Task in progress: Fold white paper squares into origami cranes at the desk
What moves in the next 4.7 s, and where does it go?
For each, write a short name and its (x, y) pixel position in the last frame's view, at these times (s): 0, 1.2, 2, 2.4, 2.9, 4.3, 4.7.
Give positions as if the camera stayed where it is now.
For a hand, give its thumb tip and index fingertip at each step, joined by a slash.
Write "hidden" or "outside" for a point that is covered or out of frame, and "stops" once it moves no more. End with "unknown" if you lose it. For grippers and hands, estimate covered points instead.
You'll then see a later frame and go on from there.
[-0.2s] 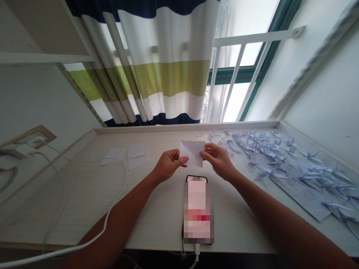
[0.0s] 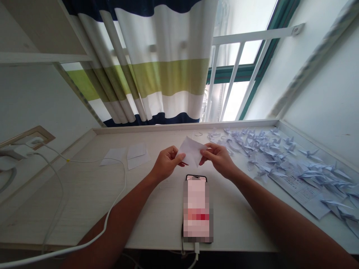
white origami paper: (191, 152) (191, 157) (189, 164) (192, 160) stops
left hand: (187, 154)/(180, 157) (189, 158)/(189, 154) (189, 160)/(192, 161) (194, 161)/(194, 156) (193, 161)/(192, 156) (189, 155)/(188, 153) (196, 163)/(191, 157)
right hand: (199, 150)/(198, 151) (194, 156)/(193, 152) (193, 162)/(189, 164) (192, 159)/(192, 160) (193, 157)/(192, 160) (192, 161)/(188, 146) (191, 162)/(189, 154)

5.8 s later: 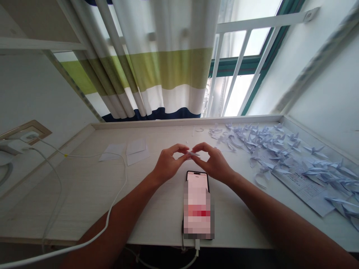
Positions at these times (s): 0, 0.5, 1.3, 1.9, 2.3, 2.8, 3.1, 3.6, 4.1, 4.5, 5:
left hand: (192, 154)/(191, 150) (192, 152)/(190, 152) (187, 144)/(184, 147) (197, 155)/(192, 151) (196, 156)/(192, 153) (191, 151)/(192, 156) (194, 154)/(194, 160) (189, 147)/(187, 147) (194, 154)/(193, 147) (188, 148)/(194, 150) (188, 148)/(185, 146)
right hand: (192, 155)/(191, 151) (192, 153)/(190, 154) (192, 155)/(190, 156) (193, 152)/(192, 152) (192, 153)/(192, 155) (193, 151)/(197, 158) (196, 147)/(195, 155) (195, 155)/(188, 153) (193, 156)/(190, 156) (195, 153)/(194, 156) (199, 146)/(196, 154)

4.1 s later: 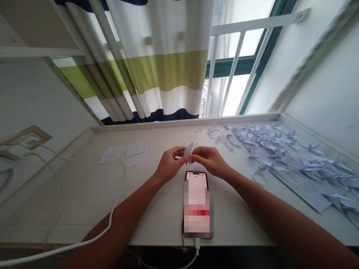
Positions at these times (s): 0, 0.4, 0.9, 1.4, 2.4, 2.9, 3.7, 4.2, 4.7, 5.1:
left hand: (192, 155)/(191, 148) (185, 148)/(192, 151) (186, 148)/(183, 147) (187, 149)/(178, 150) (189, 152)/(189, 151) (189, 153)/(186, 145) (189, 152)/(188, 155) (191, 157)/(191, 155) (194, 159)/(194, 156) (191, 155)/(191, 157)
right hand: (190, 156)/(188, 157) (193, 154)/(192, 156) (196, 146)/(193, 155) (196, 145)/(196, 154) (190, 153)/(189, 154) (190, 154)/(188, 153) (193, 155)/(186, 148) (192, 158)/(189, 159) (193, 154)/(194, 156) (193, 157)/(190, 157)

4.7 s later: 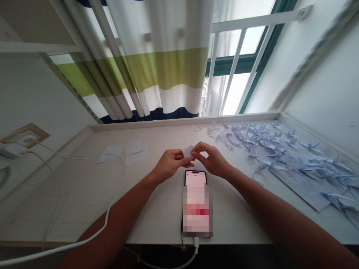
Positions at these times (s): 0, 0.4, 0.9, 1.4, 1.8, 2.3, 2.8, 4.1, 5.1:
left hand: (194, 158)/(194, 155) (191, 154)/(191, 155) (191, 160)/(189, 162) (194, 161)/(189, 164) (189, 153)/(189, 156) (190, 158)/(190, 160) (193, 159)/(191, 163) (195, 158)/(192, 164) (193, 156)/(193, 159)
right hand: (192, 152)/(194, 155) (193, 155)/(190, 156) (192, 159)/(192, 161) (193, 154)/(195, 158) (192, 158)/(191, 155) (195, 161)/(190, 156) (191, 162)/(191, 161) (190, 155)/(194, 154) (191, 153)/(190, 148)

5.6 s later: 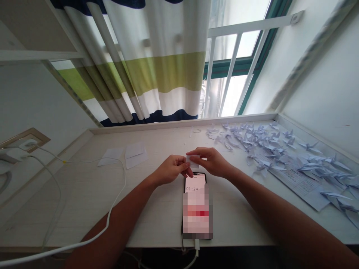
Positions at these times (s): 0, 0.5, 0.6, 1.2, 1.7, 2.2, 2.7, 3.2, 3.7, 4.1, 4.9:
white origami paper: (192, 161) (193, 159) (193, 159) (191, 159) (192, 160) (189, 153) (191, 154) stops
left hand: (194, 163)/(191, 170) (192, 158)/(196, 162) (191, 158)/(196, 162) (193, 157)/(192, 161) (194, 158)/(193, 163) (190, 153)/(191, 155) (193, 156)/(193, 160) (194, 156)/(194, 161) stops
right hand: (191, 158)/(185, 155) (194, 156)/(195, 158) (194, 157)/(195, 159) (192, 153)/(189, 153) (191, 154)/(190, 157) (191, 153)/(189, 147) (190, 153)/(193, 152) (195, 150)/(191, 149) (190, 154)/(191, 151) (191, 154)/(192, 151) (190, 152)/(191, 155)

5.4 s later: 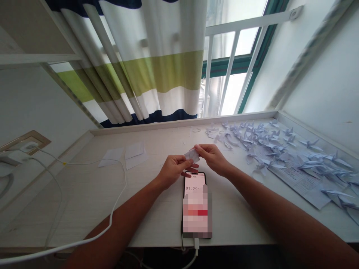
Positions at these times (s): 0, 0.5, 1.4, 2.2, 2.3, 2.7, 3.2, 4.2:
left hand: (196, 159)/(196, 162) (195, 157)/(197, 159) (185, 150)/(188, 146) (187, 152)/(184, 151) (187, 152)/(184, 150) (191, 155)/(190, 151) (192, 157)/(190, 155) (190, 163)/(190, 166)
right hand: (195, 145)/(192, 157) (191, 150)/(190, 153) (192, 155)/(186, 152) (192, 157)/(185, 156) (192, 154)/(189, 153) (191, 151)/(192, 151) (190, 152)/(198, 150) (194, 156)/(195, 159)

